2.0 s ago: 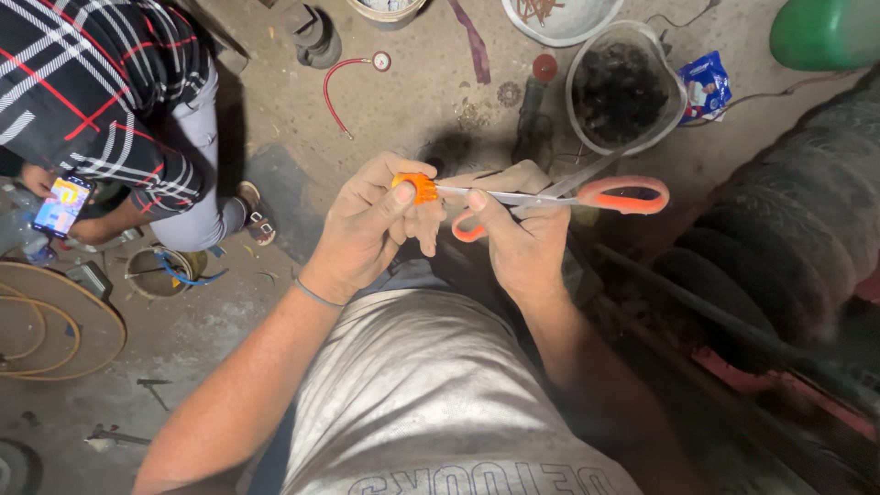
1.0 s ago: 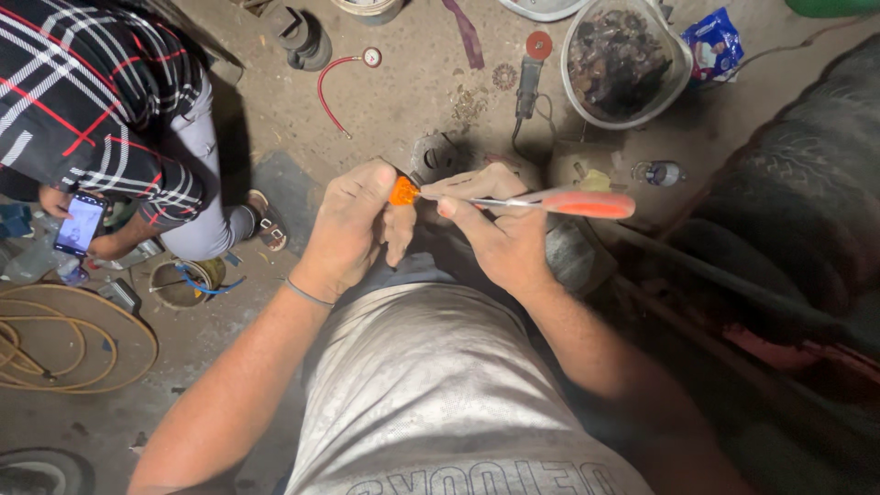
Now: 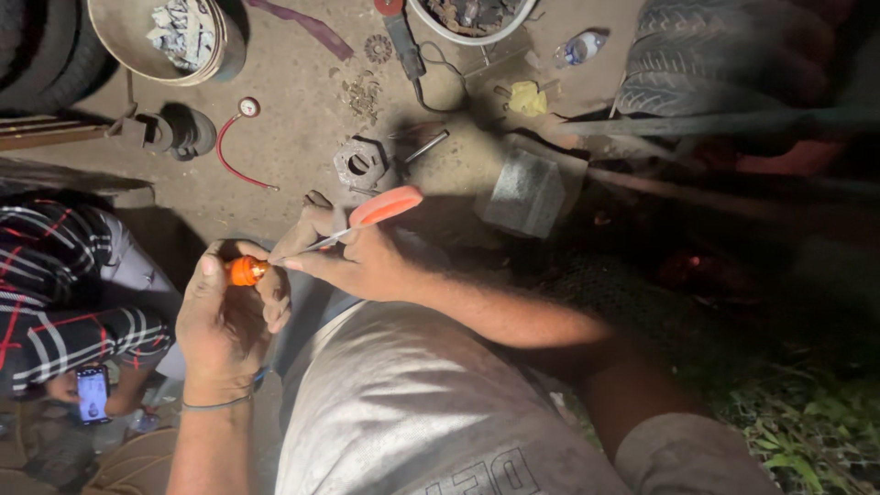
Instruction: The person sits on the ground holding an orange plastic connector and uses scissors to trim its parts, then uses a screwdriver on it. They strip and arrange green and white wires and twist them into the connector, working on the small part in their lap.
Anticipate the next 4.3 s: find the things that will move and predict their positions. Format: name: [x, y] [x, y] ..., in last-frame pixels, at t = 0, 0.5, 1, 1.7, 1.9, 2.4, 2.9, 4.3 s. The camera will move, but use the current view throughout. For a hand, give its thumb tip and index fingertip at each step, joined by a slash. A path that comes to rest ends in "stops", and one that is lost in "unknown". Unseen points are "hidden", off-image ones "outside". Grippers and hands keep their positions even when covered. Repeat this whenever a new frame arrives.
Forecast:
orange plastic connector: [246, 271] [273, 258] [217, 245] [165, 283] [210, 286] [386, 334] [398, 405] [403, 492]
orange-handled scissors: [344, 231] [374, 245] [331, 244] [250, 218] [300, 182] [433, 233] [460, 359] [488, 446]
left hand: [210, 257]/[259, 254] [250, 240]/[283, 256] [217, 251]/[238, 234] [141, 287]/[185, 280] [174, 282]/[203, 275] [368, 345]/[384, 329] [373, 414]/[397, 404] outside/[400, 484]
right hand: [290, 266]/[284, 260] [315, 268]/[314, 259] [257, 253]/[256, 249] [201, 261]/[208, 253] [261, 242]/[253, 247] [402, 286]/[404, 278] [426, 387]/[418, 393] [444, 470]/[441, 483]

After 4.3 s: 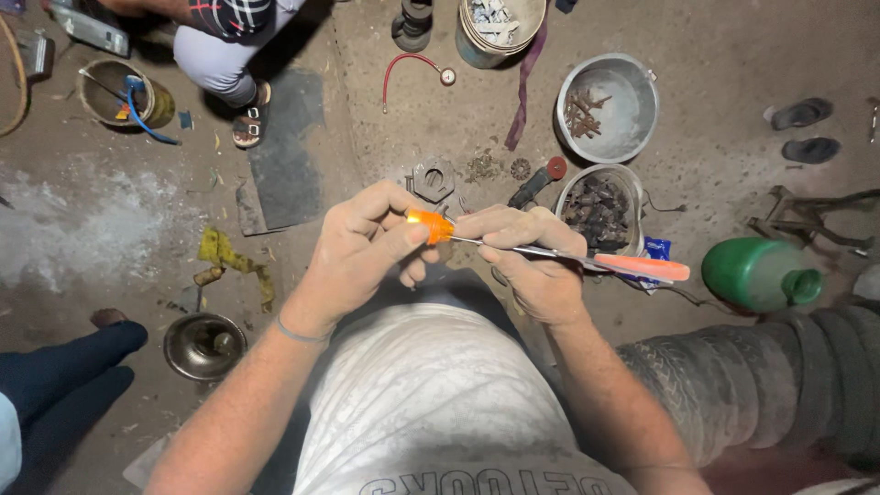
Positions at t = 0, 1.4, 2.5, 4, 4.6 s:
orange plastic connector: [430, 226] [396, 258] [403, 252] [442, 269] [438, 265]
orange-handled scissors: [567, 257] [519, 269] [511, 234] [548, 253] [544, 247]
left hand: [420, 225]/[428, 224] [393, 211]/[395, 243] [430, 267]/[418, 257] [464, 283]/[451, 265] [459, 279]/[448, 258]
right hand: [481, 249]/[490, 244] [449, 270]/[454, 263] [555, 236]/[564, 228] [587, 249]/[602, 243] [581, 237]/[590, 225]

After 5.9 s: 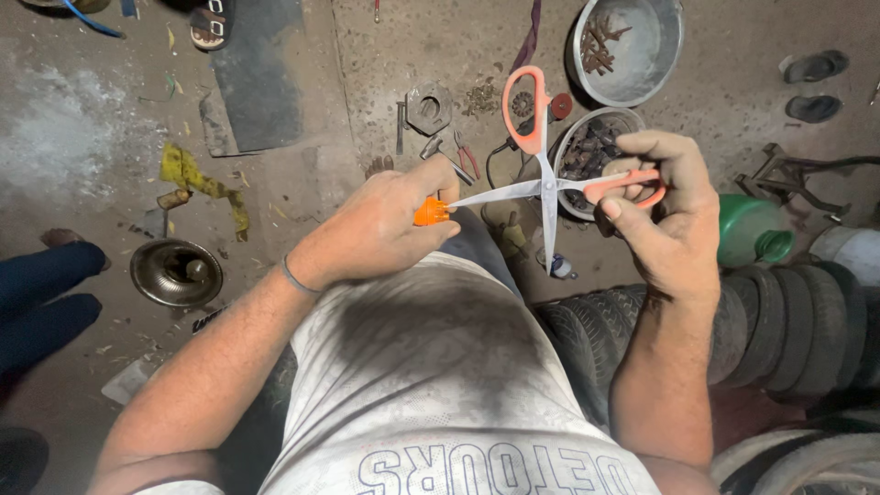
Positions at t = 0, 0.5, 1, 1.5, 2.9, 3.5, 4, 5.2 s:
orange plastic connector: [430, 212] [433, 211] [419, 198] [436, 201] [438, 204] [424, 197] [421, 192] [402, 194]
orange-handled scissors: [547, 186] [549, 209] [541, 221] [542, 260] [535, 223] [520, 191] [529, 189] [512, 192]
left hand: [451, 230]/[441, 201] [454, 230]/[444, 202] [444, 221]/[433, 195] [456, 229]/[445, 201] [461, 217]/[449, 194] [449, 208]/[439, 187] [440, 207]/[429, 182] [417, 202]/[410, 181]
right hand: [605, 199]/[630, 146] [611, 214]/[621, 201] [596, 238]/[603, 205] [583, 283]/[616, 280] [578, 234]/[597, 236] [604, 193]/[591, 169] [582, 191]/[589, 166] [534, 192]/[531, 173]

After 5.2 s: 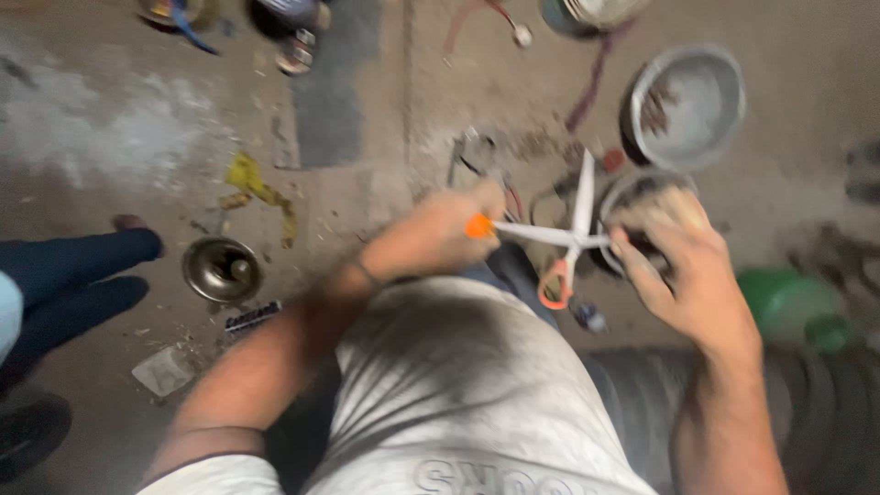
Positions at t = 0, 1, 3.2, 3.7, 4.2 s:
orange plastic connector: [478, 227] [553, 244] hidden [452, 214] [494, 218]
orange-handled scissors: [577, 239] [617, 248] [518, 166] stops
left hand: [491, 237]/[488, 216] [564, 253]/[559, 236] unknown
right hand: [617, 243]/[618, 224] [650, 247]/[658, 250] [605, 278]/[609, 280] [626, 272]/[631, 273] unknown

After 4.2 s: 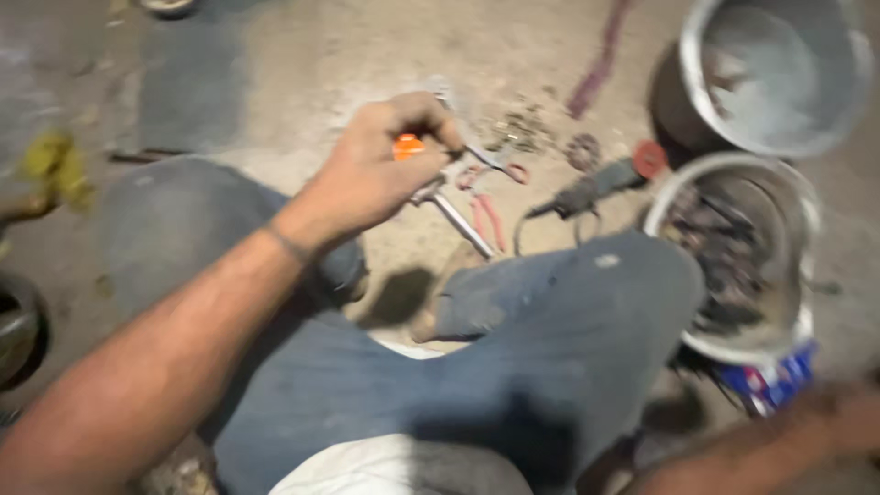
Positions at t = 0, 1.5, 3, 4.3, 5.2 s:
orange plastic connector: [408, 146] [344, 36] [349, 54] [386, 86] [387, 89]
orange-handled scissors: [488, 165] hidden [405, 87] [450, 124] [448, 123]
left hand: [438, 160]/[447, 152] [392, 31]/outside [386, 37]/[388, 43] [418, 100]/[422, 98] [421, 102]/[425, 98]

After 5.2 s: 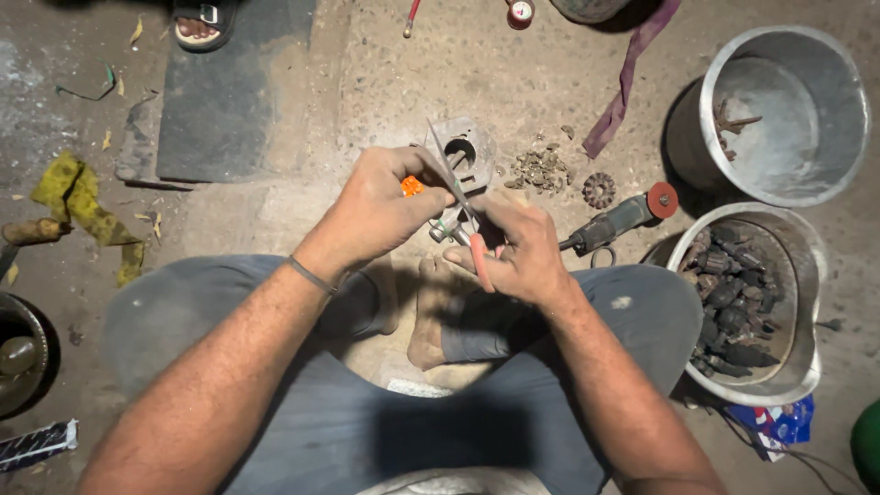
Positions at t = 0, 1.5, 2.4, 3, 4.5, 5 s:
orange plastic connector: [411, 186] [433, 199] [371, 132] [376, 165] [435, 193] [442, 195]
orange-handled scissors: [465, 206] [544, 169] hidden hidden hidden hidden
green-handled screwdriver: hidden hidden hidden [503, 174] [528, 187] [530, 179]
left hand: [443, 199]/[446, 193] [453, 205]/[456, 201] [390, 130]/[380, 111] [384, 186]/[395, 158] [444, 199]/[451, 197] [453, 201]/[459, 200]
right hand: [453, 247]/[465, 207] [511, 190]/[519, 183] outside [495, 181]/[513, 156] [514, 176]/[538, 172] [522, 177]/[539, 167]

